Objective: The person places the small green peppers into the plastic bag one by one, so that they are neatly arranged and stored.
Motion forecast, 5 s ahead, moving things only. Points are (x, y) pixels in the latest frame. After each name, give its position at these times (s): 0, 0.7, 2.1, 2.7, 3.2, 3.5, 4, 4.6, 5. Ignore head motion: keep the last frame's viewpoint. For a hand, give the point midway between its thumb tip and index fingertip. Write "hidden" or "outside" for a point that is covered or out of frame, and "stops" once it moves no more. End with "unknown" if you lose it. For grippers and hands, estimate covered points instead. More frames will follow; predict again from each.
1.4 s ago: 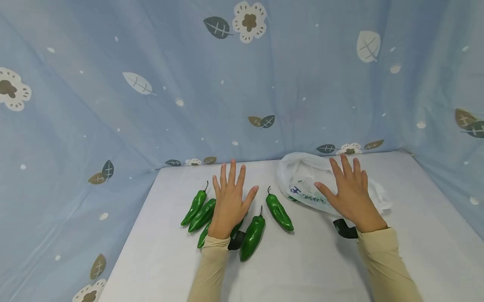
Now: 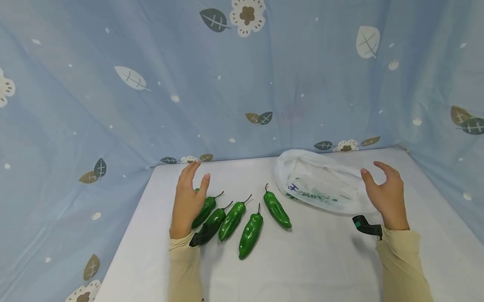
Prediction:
small green pepper: (191, 206) (191, 206) (191, 206) (194, 204) (193, 204) (193, 202) (196, 197) (202, 191) (211, 187)
left hand: (201, 169) (178, 176) (181, 204) (185, 206) (186, 206) (186, 204) (190, 198) (196, 191) (205, 188)
right hand: (374, 166) (379, 176) (372, 188) stops

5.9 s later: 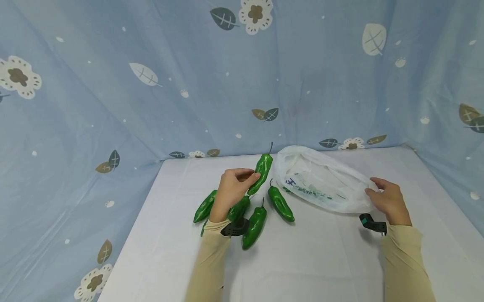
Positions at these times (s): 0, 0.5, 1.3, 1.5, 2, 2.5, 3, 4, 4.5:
small green pepper: (260, 173) (284, 168) (307, 171) (311, 172) (319, 177) (331, 180) (334, 183) (339, 191) (340, 193)
left hand: (256, 174) (279, 169) (304, 173) (308, 174) (318, 178) (329, 183) (332, 186) (337, 193) (338, 196)

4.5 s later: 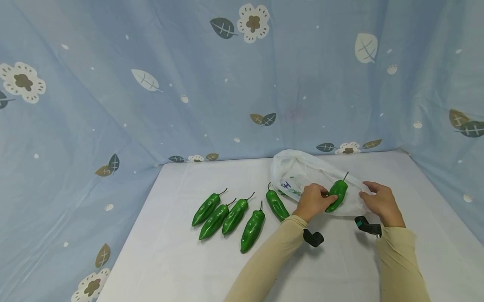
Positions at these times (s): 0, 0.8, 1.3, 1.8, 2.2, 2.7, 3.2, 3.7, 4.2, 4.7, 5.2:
left hand: (335, 199) (336, 203) (336, 204) (330, 202) (321, 191) (300, 183) (258, 176) (219, 177) (202, 180) (194, 184) (193, 189)

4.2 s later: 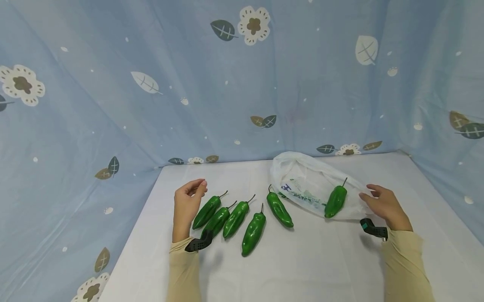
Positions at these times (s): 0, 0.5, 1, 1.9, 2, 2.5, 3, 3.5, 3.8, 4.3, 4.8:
small green pepper: (206, 212) (206, 212) (206, 212) (206, 212) (206, 212) (206, 212) (208, 211) (207, 210) (208, 209) (208, 204) (210, 199)
left hand: (202, 182) (194, 186) (193, 191) (198, 201) (198, 203) (201, 206) (204, 211) (203, 210) (203, 208) (203, 204) (206, 198)

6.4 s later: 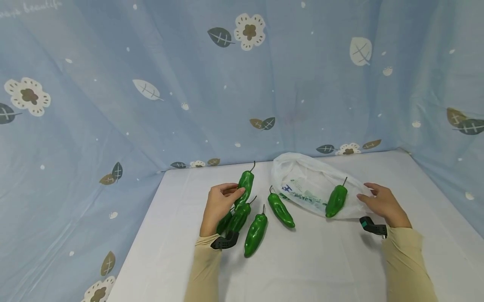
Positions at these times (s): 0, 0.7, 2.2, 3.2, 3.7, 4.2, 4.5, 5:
small green pepper: (244, 189) (258, 186) (292, 184) (303, 185) (308, 186) (313, 189) (316, 189) (320, 191)
left hand: (240, 188) (255, 184) (290, 182) (301, 183) (306, 185) (311, 187) (315, 188) (319, 190)

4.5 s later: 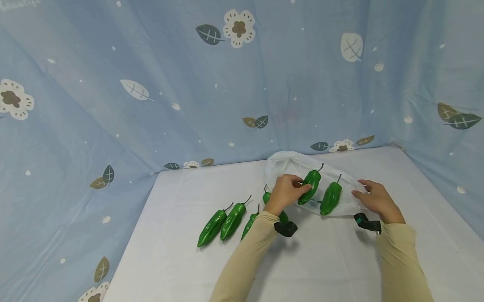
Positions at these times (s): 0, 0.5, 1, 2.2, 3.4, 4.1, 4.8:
small green pepper: (309, 187) (314, 189) (315, 191) (318, 197) stops
left hand: (308, 186) (313, 189) (314, 190) (317, 196) (316, 195) (308, 191) (280, 183)

